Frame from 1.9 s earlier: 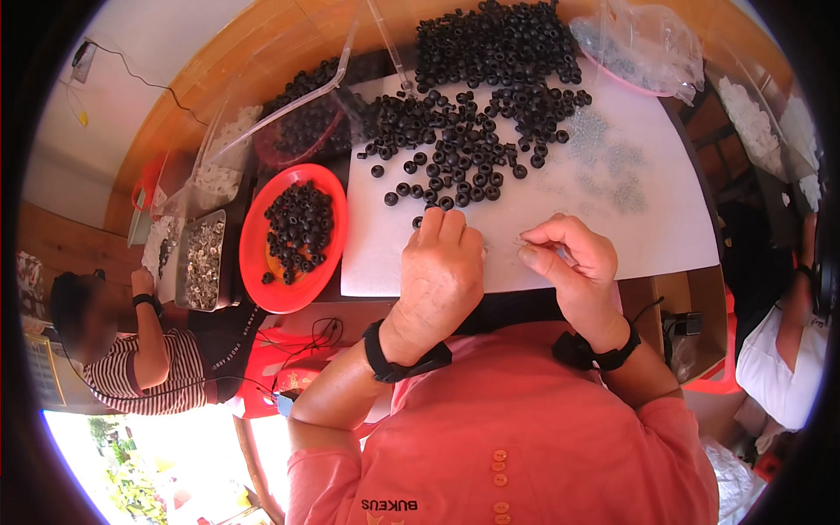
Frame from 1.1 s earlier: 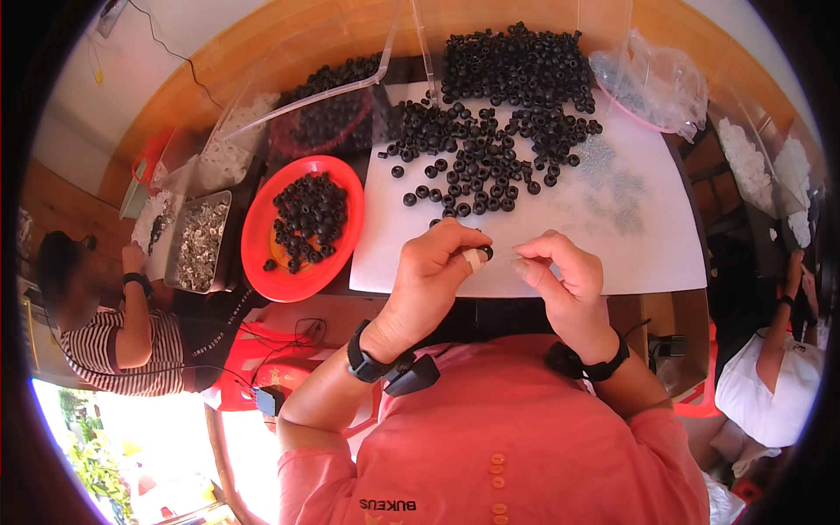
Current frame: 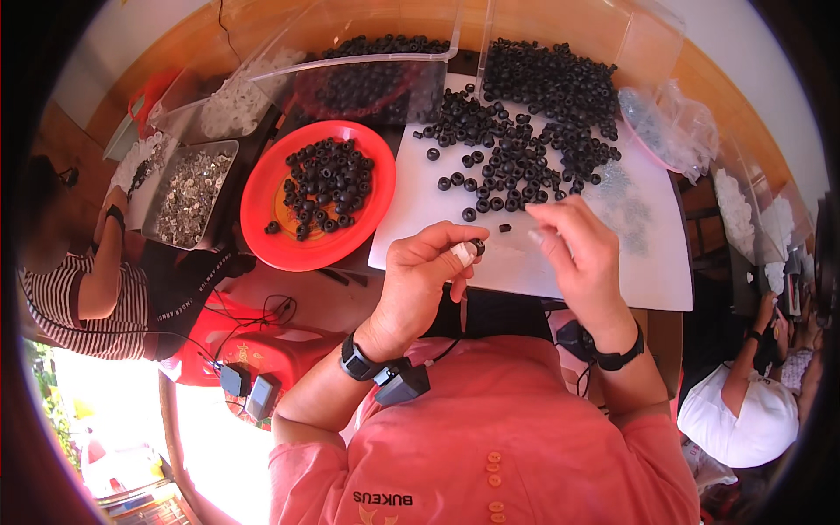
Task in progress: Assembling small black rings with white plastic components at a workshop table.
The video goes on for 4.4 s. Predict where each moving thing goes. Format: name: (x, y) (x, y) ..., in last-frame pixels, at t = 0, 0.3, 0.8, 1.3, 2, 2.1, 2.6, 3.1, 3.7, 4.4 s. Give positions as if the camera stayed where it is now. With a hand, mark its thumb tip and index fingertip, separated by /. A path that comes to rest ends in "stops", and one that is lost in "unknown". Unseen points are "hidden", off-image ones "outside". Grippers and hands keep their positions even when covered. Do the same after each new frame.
round black plastic ring: (476, 247) (476, 248) (475, 196) (474, 203) (482, 232) (485, 234) (487, 240) (484, 245) stops
small black cylindrical insert: (505, 227) hidden hidden hidden (506, 219) (502, 217) (492, 226) (492, 232) (493, 240) (495, 243)
left hand: (471, 247)/(484, 235) (470, 251)/(484, 235) (464, 198)/(478, 183) (465, 209)/(470, 189) (475, 239)/(483, 220) (479, 241)/(484, 225) (483, 245)/(484, 230) (479, 248)/(482, 234) (479, 252)/(481, 239) (481, 255)/(483, 241)
right hand: (536, 236)/(535, 216) (513, 230)/(511, 222) (452, 279)/(455, 269) (457, 283)/(458, 266) (510, 225)/(512, 217) (506, 224)/(507, 216) (496, 227)/(493, 226) (495, 237)/(494, 236) (504, 248)/(499, 236) (509, 252)/(502, 240)

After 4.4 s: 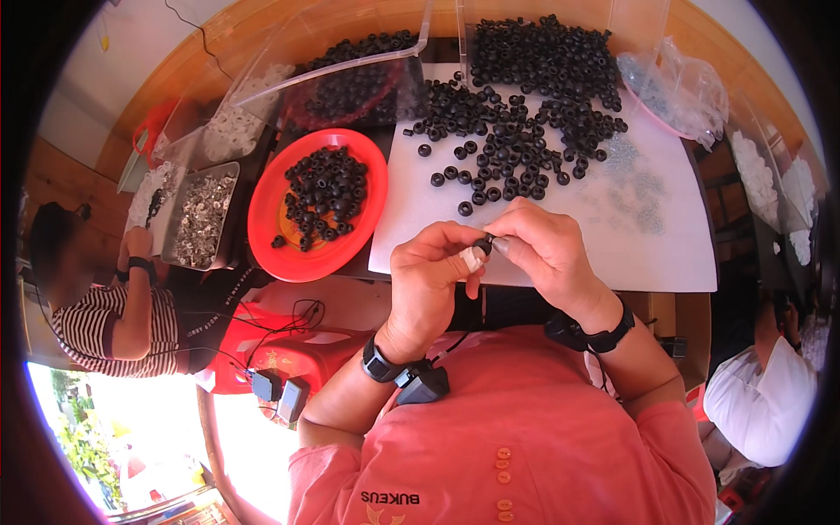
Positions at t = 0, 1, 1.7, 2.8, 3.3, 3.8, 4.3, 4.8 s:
round black plastic ring: (482, 247) (488, 242) (488, 260) (463, 215) (483, 233) (476, 231) (467, 227) (465, 228)
left hand: (479, 250)/(480, 235) (481, 248)/(488, 238) (482, 260)/(487, 261) (456, 226)/(462, 211) (482, 238)/(483, 223) (470, 232)/(472, 220) (457, 227)/(467, 213) (457, 231)/(469, 214)
right hand: (508, 244)/(496, 234) (487, 247)/(497, 234) (480, 267)/(488, 251) (580, 228)/(581, 222) (494, 231)/(497, 224) (490, 266)/(486, 233) (509, 241)/(488, 196) (521, 166)/(510, 161)

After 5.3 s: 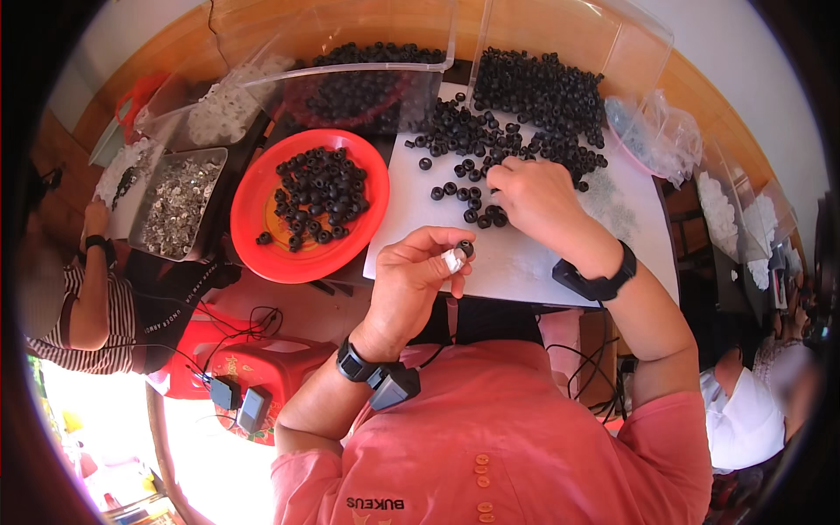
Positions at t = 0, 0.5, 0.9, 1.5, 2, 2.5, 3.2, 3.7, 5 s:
round black plastic ring: (465, 248) (468, 256) (488, 252) (498, 256) (495, 257) (495, 258) (496, 261) (493, 263) (499, 259)
small black cylindrical insert: hidden (531, 251) (528, 257) (522, 248) (508, 247) (508, 249) (509, 251) hidden hidden
left hand: (459, 251)/(469, 236) (466, 261)/(473, 245) (488, 258)/(493, 240) (493, 265)/(501, 245) (495, 263)/(498, 248) (494, 262)/(495, 250) (493, 264)/(492, 250) (491, 265)/(490, 252) (494, 263)/(497, 258)
right hand: (504, 197)/(500, 189) (547, 254)/(548, 243) (540, 257)/(535, 247) (526, 252)/(534, 245) (510, 254)/(518, 250) (516, 254)/(518, 247) (520, 257)/(518, 247) (519, 257)/(519, 251) (494, 264)/(513, 250)

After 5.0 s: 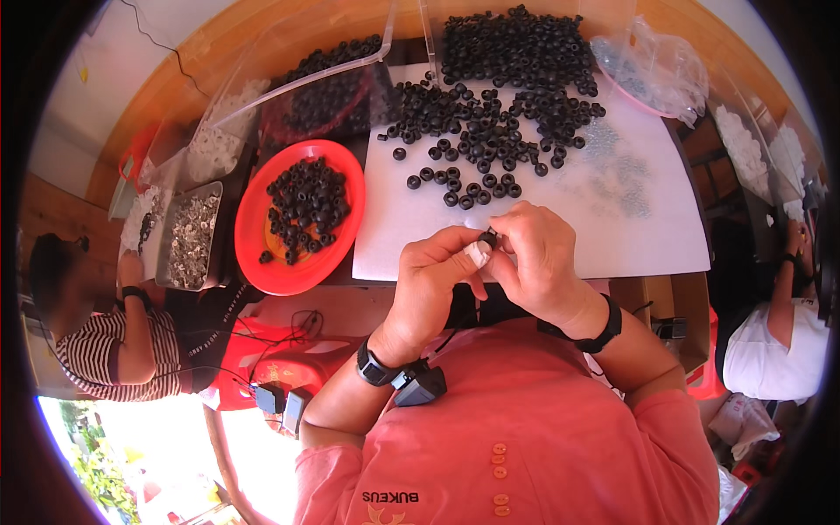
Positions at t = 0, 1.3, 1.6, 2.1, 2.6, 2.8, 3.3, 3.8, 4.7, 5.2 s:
round black plastic ring: (487, 240) hidden hidden (443, 256) hidden hidden hidden hidden hidden hidden
left hand: (481, 246)/(488, 239) (424, 283)/(437, 258) (442, 275)/(444, 255) (425, 266)/(438, 248) (438, 267)/(444, 250) (434, 269)/(443, 253) (439, 260)/(442, 244) (440, 268)/(444, 255) stops
right hand: (484, 246)/(497, 230) (440, 268)/(451, 253) (453, 262)/(451, 258) (450, 243)/(458, 237) (456, 250)/(465, 245) (452, 254)/(461, 251) (452, 243)/(462, 240) (457, 253)/(471, 251) (453, 255)/(466, 250) (449, 252)/(461, 248)

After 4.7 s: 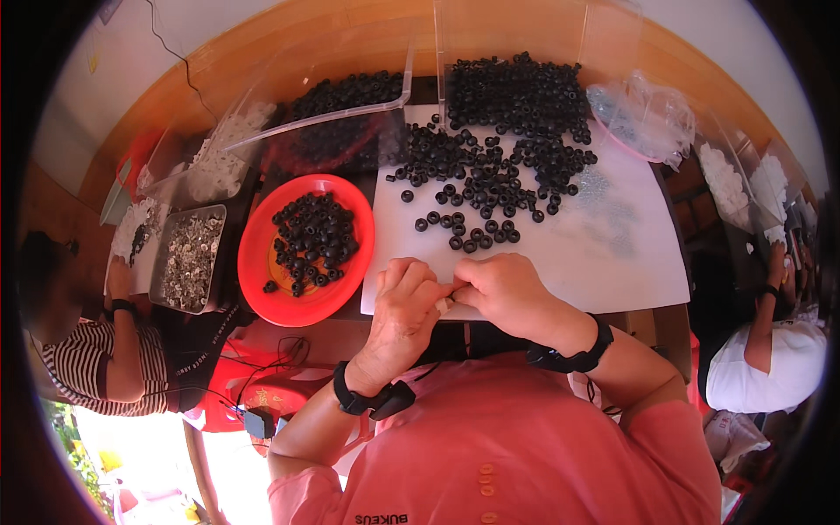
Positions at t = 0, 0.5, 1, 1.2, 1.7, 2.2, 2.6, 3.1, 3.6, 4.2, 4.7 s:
round black plastic ring: hidden hidden hidden hidden hidden hidden (443, 285) (437, 283) (428, 283) (435, 277) (467, 275)
left hand: (441, 306)/(451, 292) (445, 303)/(446, 292) (445, 300)/(442, 291) (443, 303)/(442, 293) (443, 301)/(442, 292) (442, 292)/(443, 282) (436, 286)/(444, 277) (430, 284)/(436, 272) (411, 294)/(435, 271) (420, 286)/(437, 266) (462, 277)/(468, 260)
right hand: (455, 293)/(467, 289) (451, 290)/(463, 287) (443, 303)/(459, 286) (450, 294)/(462, 289) (453, 291)/(461, 293) (459, 290)/(460, 288) (477, 286)/(480, 284) (479, 289)/(481, 286) (475, 294)/(476, 292) (458, 289)/(458, 282) (475, 260)/(478, 259)

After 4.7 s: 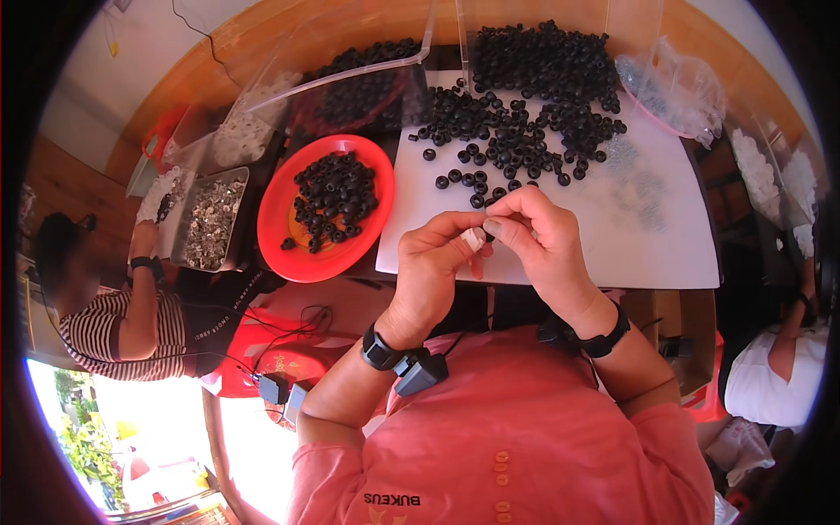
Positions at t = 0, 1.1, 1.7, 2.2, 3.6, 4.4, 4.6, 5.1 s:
left hand: (481, 237)/(489, 219) (494, 237)/(501, 219) (494, 241)/(501, 227) (496, 244)/(500, 230) (496, 248)/(497, 235) (489, 243)/(493, 231) (489, 241)/(495, 230) (492, 251)/(502, 254)
right hand: (495, 218)/(498, 217) (512, 220)/(510, 216) (505, 224)/(509, 225) (511, 227)/(511, 229) (519, 238)/(511, 228) (505, 255)/(503, 241) (495, 250)/(501, 241) (487, 259)/(505, 258)

